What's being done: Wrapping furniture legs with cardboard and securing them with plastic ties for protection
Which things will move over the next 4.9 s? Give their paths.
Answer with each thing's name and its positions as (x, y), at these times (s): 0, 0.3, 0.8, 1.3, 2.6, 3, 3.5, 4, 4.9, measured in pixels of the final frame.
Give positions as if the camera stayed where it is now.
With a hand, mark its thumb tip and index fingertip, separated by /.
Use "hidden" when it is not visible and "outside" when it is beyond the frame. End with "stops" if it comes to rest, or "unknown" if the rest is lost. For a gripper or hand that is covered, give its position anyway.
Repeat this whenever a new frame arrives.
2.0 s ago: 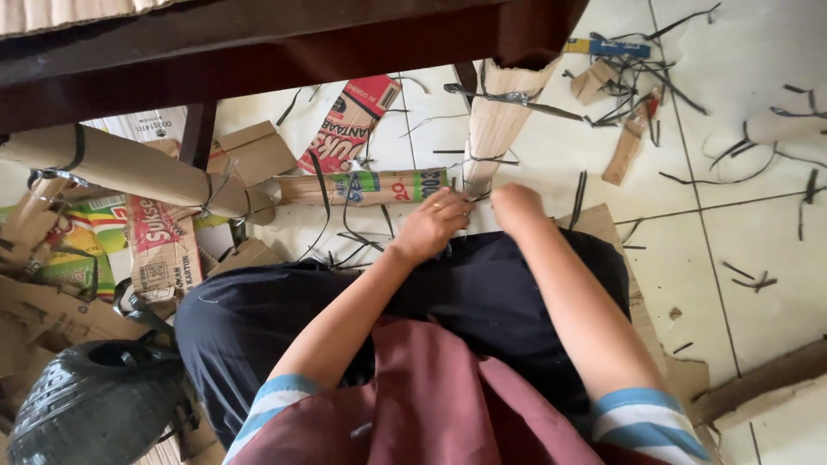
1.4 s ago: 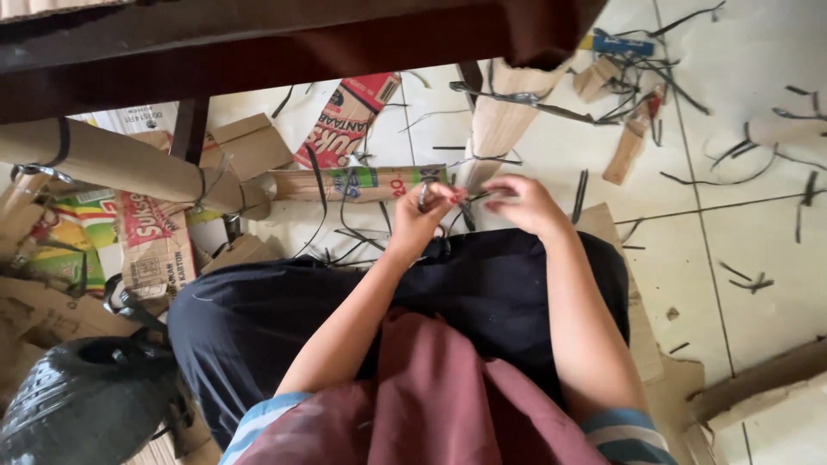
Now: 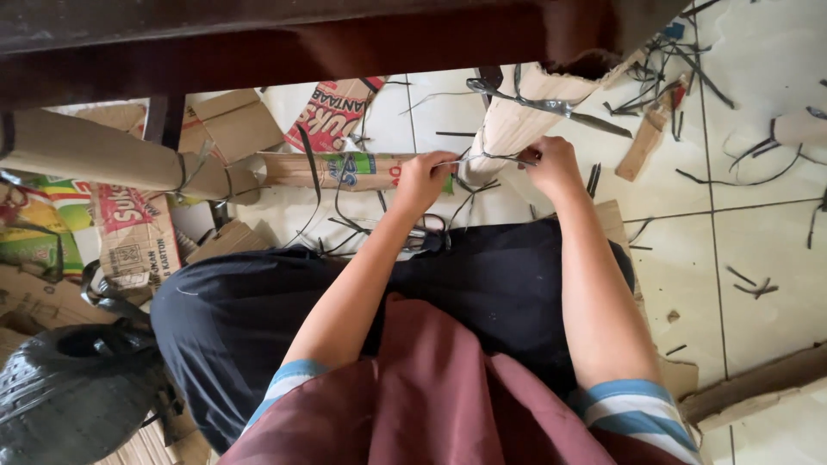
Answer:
black plastic tie: (485, 158) (475, 187) (499, 181) (486, 191) (473, 174) (482, 187) (475, 190) (471, 182) (473, 183)
left hand: (452, 166)/(458, 159) (449, 198)/(456, 203) (492, 184)/(503, 186) (486, 188)/(493, 181) (479, 182)/(466, 159) (474, 183)/(468, 189) (464, 192)/(464, 196) (448, 161)/(448, 175) (476, 185)/(467, 197)
right hand: (527, 152)/(520, 160) (512, 183)/(505, 186) (516, 200)/(510, 202) (489, 210)/(491, 188) (490, 190)/(489, 196) (495, 196)/(491, 194) (493, 195)/(490, 192) (504, 192)/(503, 193) (482, 200)/(482, 183)

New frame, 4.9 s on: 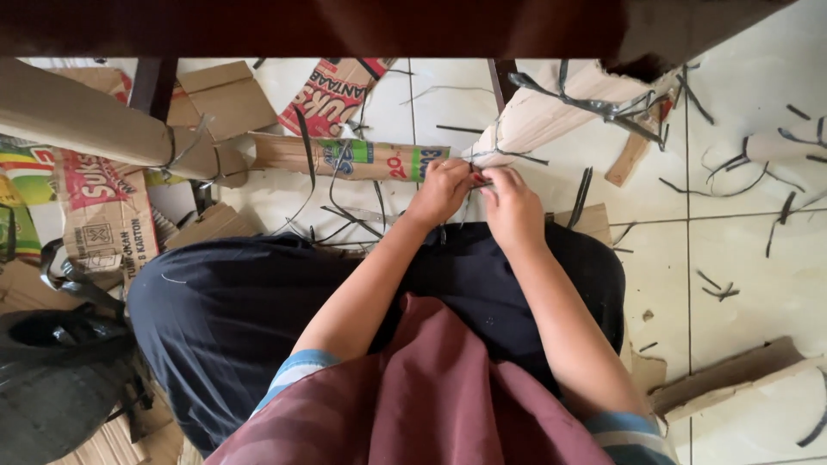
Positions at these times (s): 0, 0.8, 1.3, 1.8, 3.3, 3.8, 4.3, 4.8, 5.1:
dark wooden chair partly wrapped in cardboard: (342, 28) (342, 28) (342, 28) (342, 28) (354, 20) outside outside (377, 13) (337, 5)
black plastic tie: (474, 173) (467, 165) (471, 168) (470, 170) (453, 194) stops
left hand: (478, 175)/(467, 187) (471, 169)/(466, 161) (473, 186)/(472, 167) (467, 179)/(469, 178) (433, 172)/(433, 176) (211, 143)/(151, 122) (198, 154)/(152, 139) (189, 111)/(142, 92) (233, 117)/(149, 89)
right hand: (483, 191)/(485, 174) (480, 180)/(476, 176) (479, 183)/(481, 180) (480, 184)/(473, 180) (497, 173)/(535, 144) (479, 164)/(501, 132) (478, 184)/(499, 162) (464, 203)/(488, 181) (459, 197)/(476, 184)

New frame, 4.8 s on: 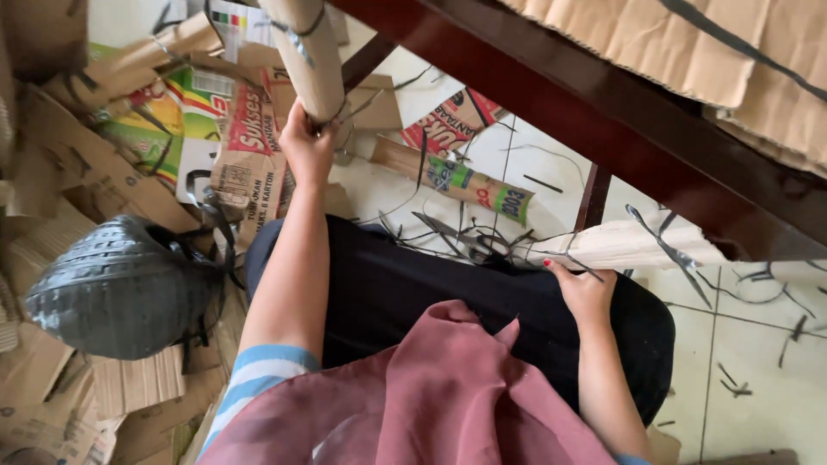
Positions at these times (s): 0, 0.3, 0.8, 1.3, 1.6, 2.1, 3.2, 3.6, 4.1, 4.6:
dark wooden chair partly wrapped in cardboard: (575, 103) (594, 102) (620, 128) (611, 129) (613, 130) (568, 125) (503, 77) (524, 41) (608, 68) (611, 103)
cardboard strip with green print: (450, 177) (450, 177) (455, 194) (430, 248) (430, 245) (401, 248) hidden hidden hidden (404, 255)
left hand: (340, 122)/(312, 98) (363, 136)/(312, 96) (464, 233)/(475, 219) (446, 282)/(440, 271) (455, 260)/(471, 228) (442, 261)/(432, 255) (456, 260)/(428, 207) (450, 261)/(429, 219) (420, 250)/(420, 248) (380, 177)/(373, 166)
right hand: (544, 266)/(574, 253) (544, 259)/(564, 252) (544, 268)/(567, 267) (542, 275)/(569, 285) (545, 275)/(573, 285) (501, 263)/(533, 273) (559, 141)/(562, 140) (552, 146)/(546, 130) (548, 194)/(539, 184) (518, 217)/(521, 205)

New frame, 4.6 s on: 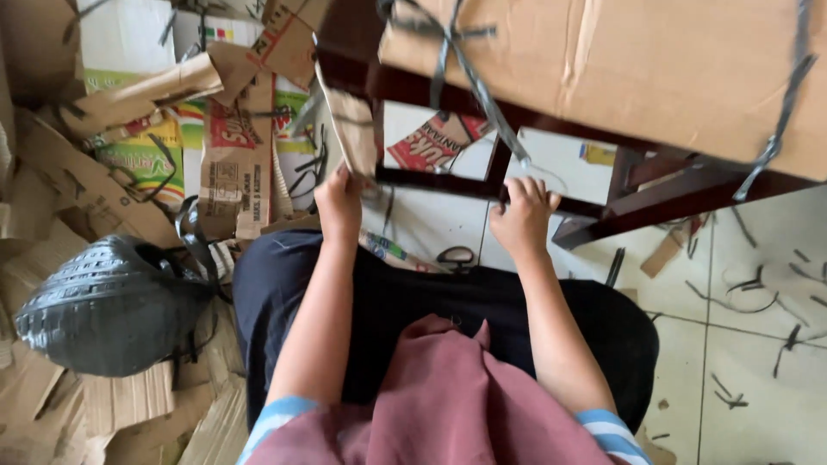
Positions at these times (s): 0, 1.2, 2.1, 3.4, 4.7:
dark wooden chair partly wrapped in cardboard: (581, 97) (569, 110) stops
cardboard strip with green print: (394, 253) (471, 229) (502, 191) (490, 183) (490, 183)
left hand: (365, 179)/(359, 168) (442, 223)/(438, 215) (447, 221)/(462, 164) (488, 358)/(477, 359) (487, 270)/(491, 263)
right hand: (501, 211)/(504, 198) (541, 228)/(528, 239) (570, 196)/(566, 208) (498, 223)/(514, 211) (496, 268)/(498, 253)

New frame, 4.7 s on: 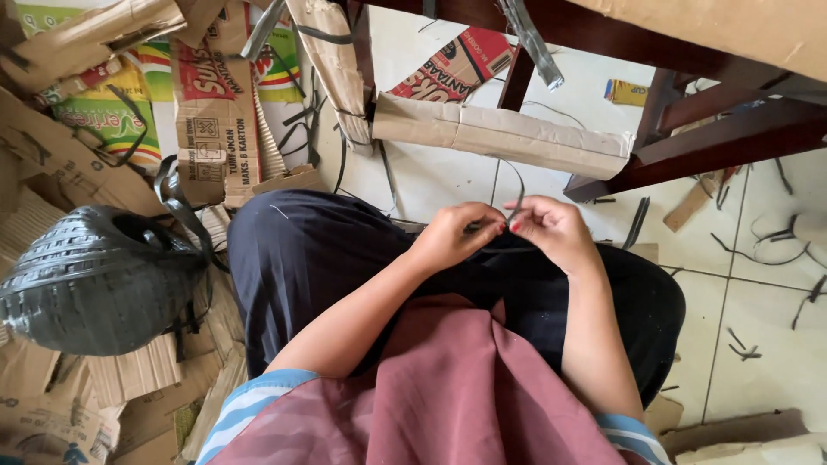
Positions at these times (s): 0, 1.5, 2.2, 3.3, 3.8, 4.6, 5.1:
black plastic tie: (508, 217) (496, 171) (504, 167) (522, 162) (521, 160) (536, 155) (520, 141)
left hand: (498, 228)/(503, 221) (486, 198)/(489, 185) (504, 177)/(513, 171) (501, 160)/(511, 156) (509, 141)/(522, 136) (518, 154)/(520, 111) (512, 161)/(515, 104)
right hand: (507, 226)/(508, 209) (497, 154)/(526, 121) (499, 156)/(531, 122) (514, 155)/(519, 132) (521, 156)/(519, 147) (535, 139)/(531, 148) (518, 146)/(521, 143)

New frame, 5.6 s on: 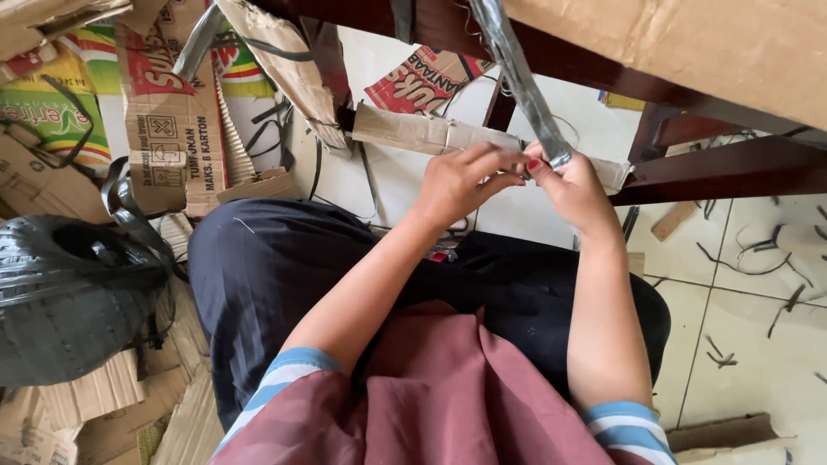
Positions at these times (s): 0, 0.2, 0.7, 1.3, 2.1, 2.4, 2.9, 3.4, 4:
black plastic tie: (523, 164) (527, 159) (519, 158) (519, 162) (522, 159) (513, 157) (512, 146) (516, 133) (507, 135)
left hand: (522, 171)/(520, 157) (528, 183)/(524, 165) (505, 174)/(511, 144) (509, 178)/(510, 164) (512, 174)/(512, 164) (497, 191)/(497, 192) (502, 196)/(495, 198) (507, 157)/(517, 154) (509, 152)/(501, 137)
right hand: (525, 161)/(521, 178) (525, 161)/(529, 182) (525, 159)/(526, 152) (535, 149)/(517, 162) (517, 161)/(524, 158) (514, 131)/(520, 144) (522, 118)/(523, 125) (519, 118)/(528, 121) (502, 140)/(505, 125)

